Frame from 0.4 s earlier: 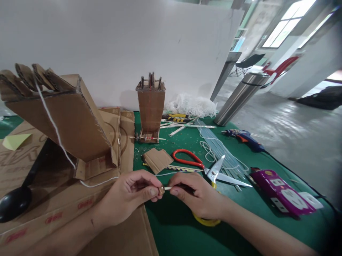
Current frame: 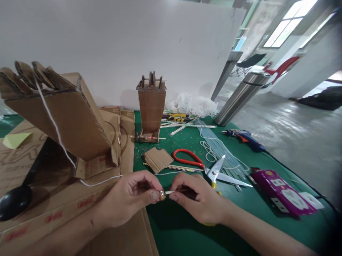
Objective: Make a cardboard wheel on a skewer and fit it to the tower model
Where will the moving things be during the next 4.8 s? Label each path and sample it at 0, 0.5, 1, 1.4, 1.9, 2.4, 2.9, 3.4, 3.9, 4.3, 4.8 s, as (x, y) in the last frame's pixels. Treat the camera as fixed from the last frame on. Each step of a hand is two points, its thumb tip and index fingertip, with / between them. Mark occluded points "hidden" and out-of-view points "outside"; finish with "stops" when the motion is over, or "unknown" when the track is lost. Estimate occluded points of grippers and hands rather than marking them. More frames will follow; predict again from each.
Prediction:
wooden skewer: (170, 192) (170, 195) (169, 191) (169, 192) (171, 179) (181, 168) (175, 169) (170, 180) (170, 180) (169, 178) (169, 178)
small cardboard wheel: (162, 195) (164, 198) (162, 193) (164, 194) (158, 184) (160, 185) (155, 181) (156, 182) (157, 181) (157, 176) (156, 177)
left hand: (163, 193)/(160, 194) (166, 196)/(162, 200) (162, 195)/(166, 190) (162, 197)/(167, 195) (162, 186)/(163, 178) (162, 187)/(161, 183) (157, 182)/(153, 178) (155, 179)/(156, 181) (157, 179)/(158, 179) (152, 178)/(155, 176) (150, 177)/(157, 178)
right hand: (169, 195)/(174, 197) (173, 195)/(172, 205) (170, 193)/(170, 198) (171, 192)/(172, 204) (172, 179)/(175, 183) (190, 155)/(189, 163) (183, 162)/(184, 168) (173, 181)/(168, 186) (172, 181)/(170, 188) (172, 176)/(170, 186) (173, 178)/(173, 187)

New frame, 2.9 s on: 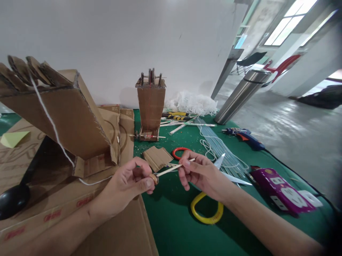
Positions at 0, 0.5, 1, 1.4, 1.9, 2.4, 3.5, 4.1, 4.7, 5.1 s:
wooden skewer: (175, 168) (169, 179) (169, 179) (168, 176) (169, 176) (170, 181) (171, 183) (171, 181) (171, 185) (171, 189)
small cardboard wheel: (154, 179) (155, 181) (156, 180) (156, 175) (156, 176) (157, 181) (159, 183) (160, 181) (161, 186) (160, 191)
left hand: (156, 180)/(152, 177) (155, 178)/(155, 179) (156, 177)/(157, 177) (151, 176)/(154, 174) (149, 176)/(156, 177) (151, 179)/(158, 180) (153, 182)/(160, 181) (154, 183)/(157, 180) (160, 188)/(162, 181) (161, 193)/(166, 188)
right hand: (182, 161)/(184, 166) (172, 179)/(168, 185) (172, 180)/(169, 186) (171, 175)/(169, 184) (173, 176)/(173, 185) (177, 179)/(179, 193) (173, 180)/(177, 196) (173, 180)/(174, 190) (173, 184)/(173, 193) (175, 187)/(172, 198)

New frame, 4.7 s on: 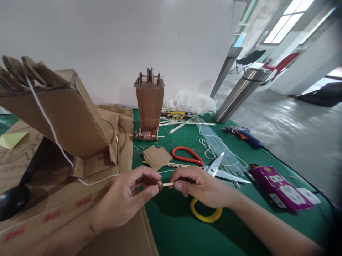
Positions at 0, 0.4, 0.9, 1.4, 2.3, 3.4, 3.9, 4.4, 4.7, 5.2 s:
wooden skewer: (170, 184) (170, 188) (168, 186) (167, 188) (166, 178) (167, 186) (167, 188) (167, 187) (166, 189) (169, 171)
small cardboard wheel: (160, 186) (159, 190) (156, 189) (157, 196) (157, 183) (157, 194) (158, 195) (156, 194) (158, 195) (160, 171)
left hand: (159, 187)/(161, 180) (160, 193)/(165, 187) (158, 193)/(160, 185) (159, 199)/(156, 196) (158, 183)/(158, 186) (160, 191)/(156, 193) (163, 191)/(159, 193) (158, 191)/(157, 191) (161, 191)/(159, 193) (152, 174)/(151, 170)
right hand: (172, 184)/(172, 192) (174, 186)/(171, 197) (170, 185)/(169, 193) (171, 184)/(167, 191) (174, 177)/(167, 183) (174, 181)/(172, 190) (175, 183)/(174, 194) (174, 184)/(171, 193) (176, 186)/(171, 197) (176, 172)/(172, 175)

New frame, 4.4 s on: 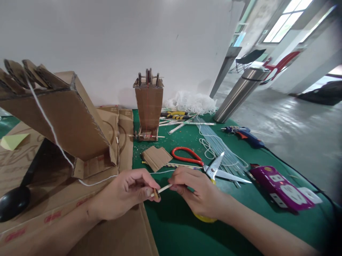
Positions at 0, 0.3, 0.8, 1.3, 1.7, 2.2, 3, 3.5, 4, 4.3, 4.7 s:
wooden skewer: (167, 187) (166, 190) (169, 171) (164, 180) (162, 179) (160, 181) (177, 157) (138, 158) (133, 156) (146, 165) (172, 159)
small cardboard wheel: (156, 194) (158, 195) (160, 171) (157, 181) (157, 181) (152, 182) hidden hidden hidden hidden hidden
large cardboard tower with string: (69, 124) (69, 124) (69, 124) (69, 124) (69, 124) (69, 124) (69, 124) (69, 124) (68, 125) (87, 124) (130, 127)
left hand: (157, 191)/(157, 192) (160, 192)/(158, 194) (152, 175)/(151, 170) (154, 183)/(155, 187) (153, 182)/(154, 185) (158, 189)/(162, 178) (142, 173)/(145, 170) (109, 173)/(109, 160) (115, 170)/(117, 162) (127, 174)/(127, 175) (142, 176)/(140, 179)
right hand: (173, 185)/(171, 193) (176, 187)/(171, 198) (176, 173)/(172, 176) (174, 180)/(166, 186) (169, 180)/(164, 182) (168, 182)/(163, 185) (188, 158)/(180, 161) (147, 159)/(140, 161) (141, 155)/(136, 160) (156, 164)/(148, 170) (182, 170)/(172, 173)

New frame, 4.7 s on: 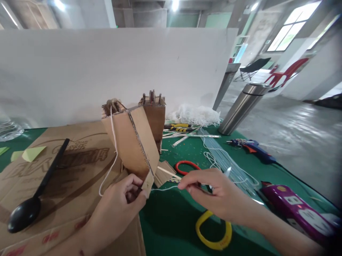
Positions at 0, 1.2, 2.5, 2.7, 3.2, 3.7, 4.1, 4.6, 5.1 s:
wooden skewer: (174, 176) (163, 189) (164, 185) (164, 183) (164, 184) (164, 184) (164, 184) (163, 184) (163, 187)
left hand: (145, 191)/(144, 195) (151, 199)/(152, 191) (149, 187)/(154, 186) (150, 189)/(154, 188) (150, 188)/(153, 183) (144, 188)/(151, 184) (147, 186)/(149, 188) (147, 188)/(152, 189) (148, 188)/(152, 189)
right hand: (185, 188)/(174, 191) (161, 197)/(162, 195) (170, 189)/(166, 193) (170, 185)/(166, 188) (171, 185)/(170, 190) (170, 184)/(169, 189) (171, 183)/(169, 190) (169, 183)/(168, 190) (167, 187)/(166, 192)

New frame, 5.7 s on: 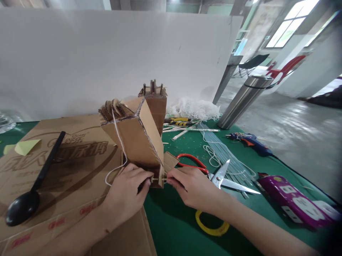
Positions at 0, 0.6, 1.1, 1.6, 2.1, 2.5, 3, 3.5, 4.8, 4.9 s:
wooden skewer: (164, 179) (166, 180) (165, 176) (184, 184) (178, 189) (180, 183) (177, 182) (178, 182) (182, 180) (182, 180)
large cardboard tower with string: (139, 140) (140, 140) (154, 138) (187, 145) (170, 146) (182, 142) (186, 142) (186, 142) (183, 140) (183, 140)
left hand: (148, 178)/(155, 178) (145, 179)/(153, 180) (147, 176)/(154, 173) (159, 196)/(166, 182) (163, 198)/(166, 194) (166, 193)/(172, 186) (166, 190)/(175, 181) (162, 185)/(166, 184) (160, 182)/(162, 188) (160, 182)/(162, 188)
right hand: (170, 179)/(170, 184) (163, 186)/(161, 176) (171, 186)/(165, 178) (193, 190)/(189, 190) (189, 186)/(185, 185) (189, 182)/(184, 181) (186, 181)/(181, 181) (186, 182)/(181, 181) (202, 176)/(195, 178) (202, 177)/(195, 177)

